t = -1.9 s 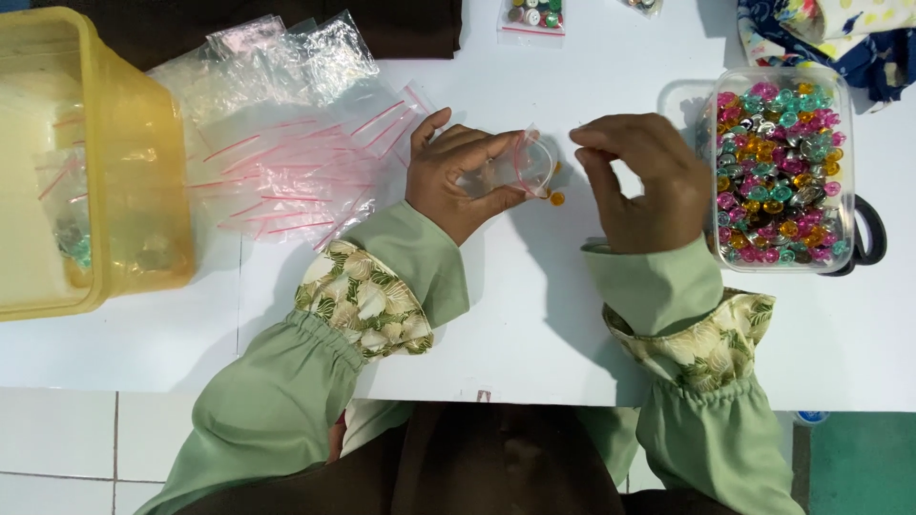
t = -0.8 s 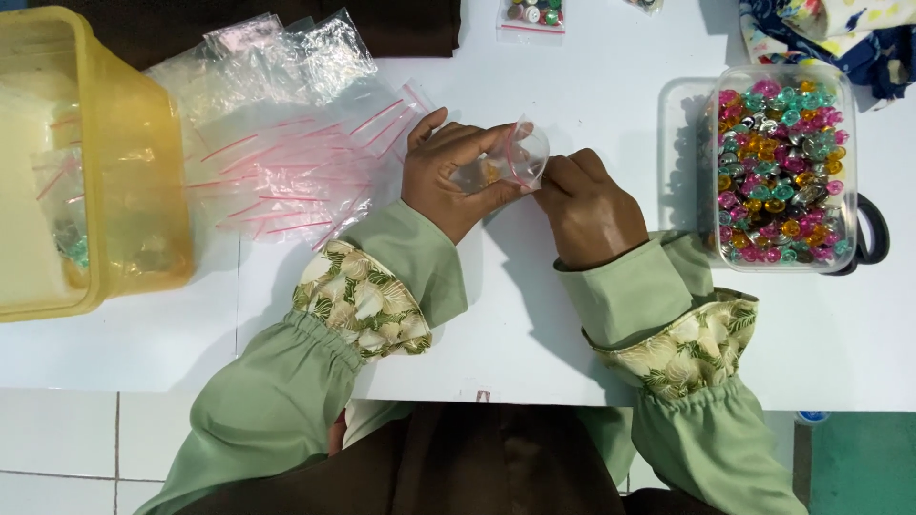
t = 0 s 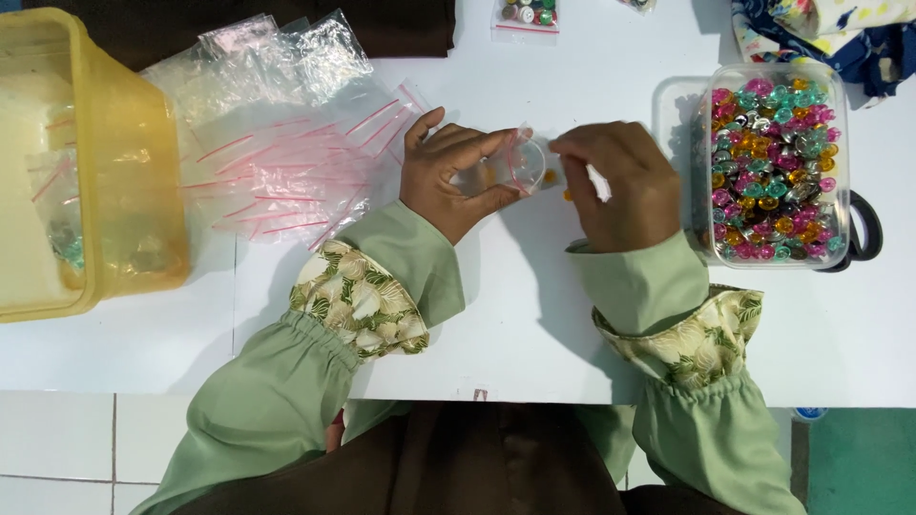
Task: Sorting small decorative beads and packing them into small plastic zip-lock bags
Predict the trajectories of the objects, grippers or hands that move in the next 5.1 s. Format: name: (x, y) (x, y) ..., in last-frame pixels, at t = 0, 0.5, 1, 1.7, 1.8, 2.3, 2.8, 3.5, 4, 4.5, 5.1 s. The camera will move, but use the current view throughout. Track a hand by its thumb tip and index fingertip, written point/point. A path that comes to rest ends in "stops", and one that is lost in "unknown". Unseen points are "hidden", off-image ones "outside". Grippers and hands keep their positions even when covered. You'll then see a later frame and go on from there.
small clear zip-lock bag: (507, 163) (514, 165) (503, 161) (518, 173) (518, 175) (508, 169) (528, 164) (545, 158) (531, 165) (522, 169) (541, 148)
left hand: (524, 192)/(512, 133) (529, 195)/(519, 136) (526, 191)/(511, 131) (533, 199)/(525, 140) (536, 201)/(529, 144) (535, 201)/(523, 130) (531, 199)/(519, 173) (542, 205)/(519, 180) (534, 190)/(526, 166) (507, 157)/(504, 157) (504, 155)/(488, 125)
right hand: (574, 148)/(556, 144) (565, 156)/(548, 156) (560, 196)/(548, 181) (556, 168)/(558, 163) (542, 177)/(544, 173) (512, 192)/(539, 171) (566, 158)/(578, 142) (579, 148)/(584, 144) (559, 162)/(566, 166) (553, 155)/(555, 157) (580, 142)/(578, 149)

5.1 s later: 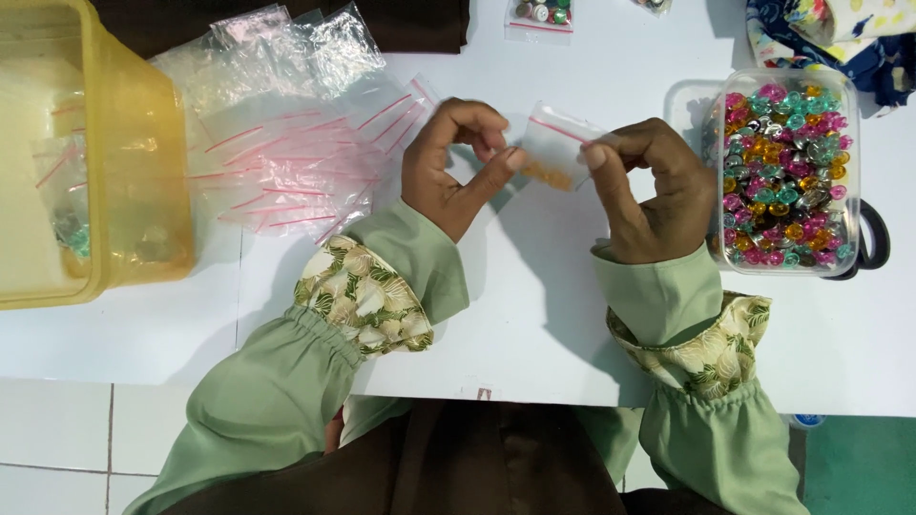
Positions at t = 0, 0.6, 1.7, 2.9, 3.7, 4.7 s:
small clear zip-lock bag: (555, 149) (536, 170) (541, 174) (581, 134) (576, 116) (583, 118)
left hand: (518, 155)/(502, 124) (524, 148)/(536, 162) (527, 160)/(536, 159) (541, 173)/(546, 139) (534, 162)/(535, 138) (534, 168)/(526, 128)
right hand: (595, 144)/(592, 151) (603, 141)/(603, 125) (552, 162)/(564, 162) (578, 152)/(576, 149) (547, 173)/(558, 157) (571, 149)/(568, 154)

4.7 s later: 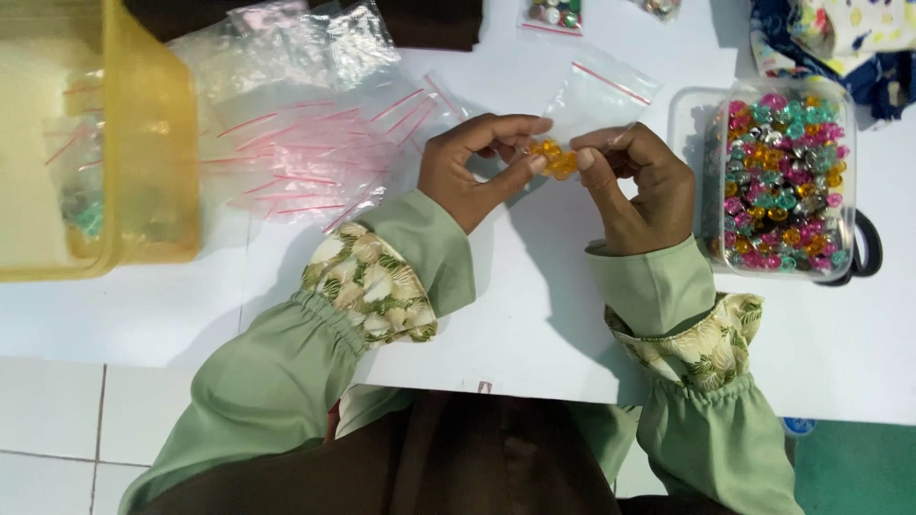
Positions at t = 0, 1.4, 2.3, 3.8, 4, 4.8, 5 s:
small clear zip-lock bag: (591, 119) (91, 163) (91, 163) (91, 163) hidden hidden hidden
left hand: (545, 162)/(539, 123) outside (606, 270)/(632, 207) (736, 287)/(746, 253) (743, 274)/(773, 232) (845, 192)/(864, 143) (799, 152)/(793, 142)
right hand: (581, 145)/(578, 150) (7, 224)/outside (662, 249)/(668, 235) (773, 167)/(772, 153) (813, 180)/(811, 159) (847, 192)/(851, 161) (874, 175)/(876, 140)

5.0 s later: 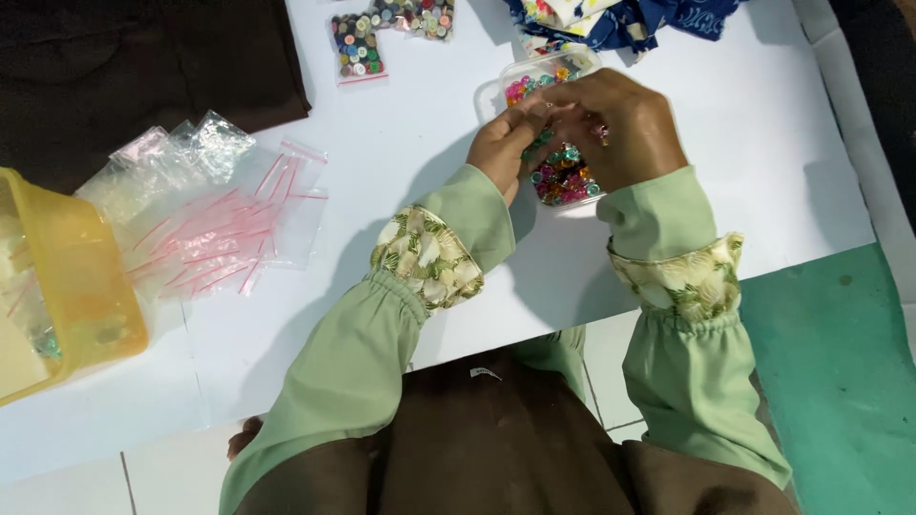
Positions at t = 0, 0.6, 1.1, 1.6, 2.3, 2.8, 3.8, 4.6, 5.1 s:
bunch of teal beads: hidden hidden hidden hidden (434, 171) (402, 189) (385, 182) stops
bunch of teal beads: hidden hidden hidden hidden (560, 152) (431, 164) (410, 178) stops
left hand: (544, 107)/(552, 98) (555, 166)/(553, 151) (543, 135)/(544, 125) (551, 135)/(549, 136) (438, 177)/(438, 170) (404, 208)/(391, 164) (407, 196)/(397, 150) (407, 200)/(394, 153) (404, 207)/(390, 156)
right hand: (563, 113)/(540, 93) (596, 134)/(578, 123) (581, 119)/(569, 113) (590, 131)/(579, 116) (568, 157)/(550, 141) (433, 166)/(418, 158) (418, 183)/(403, 165) (419, 188)/(401, 167) (422, 192)/(408, 167)

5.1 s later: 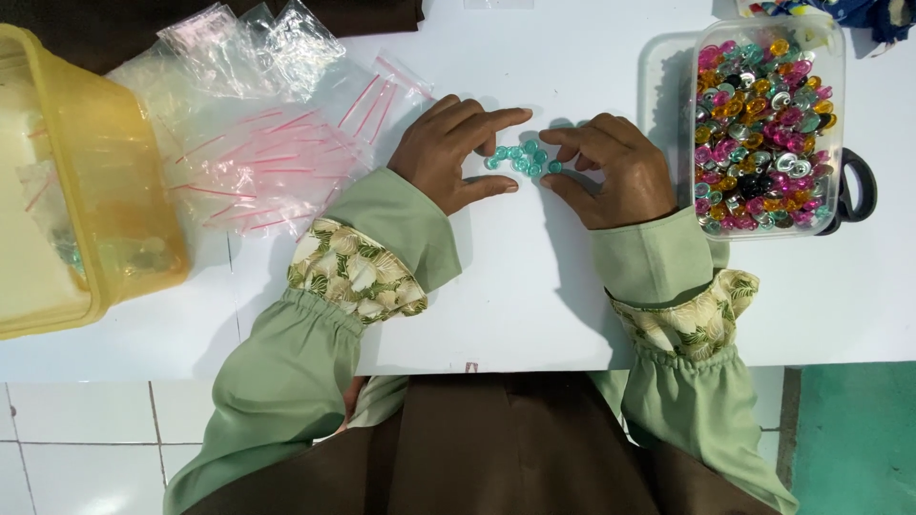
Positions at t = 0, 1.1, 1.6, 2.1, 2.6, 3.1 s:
left hand: (518, 184)/(526, 117) (532, 174)/(524, 130) (529, 171)/(521, 132) (528, 170)/(519, 133) (523, 175)/(511, 133) (519, 169)/(505, 134)

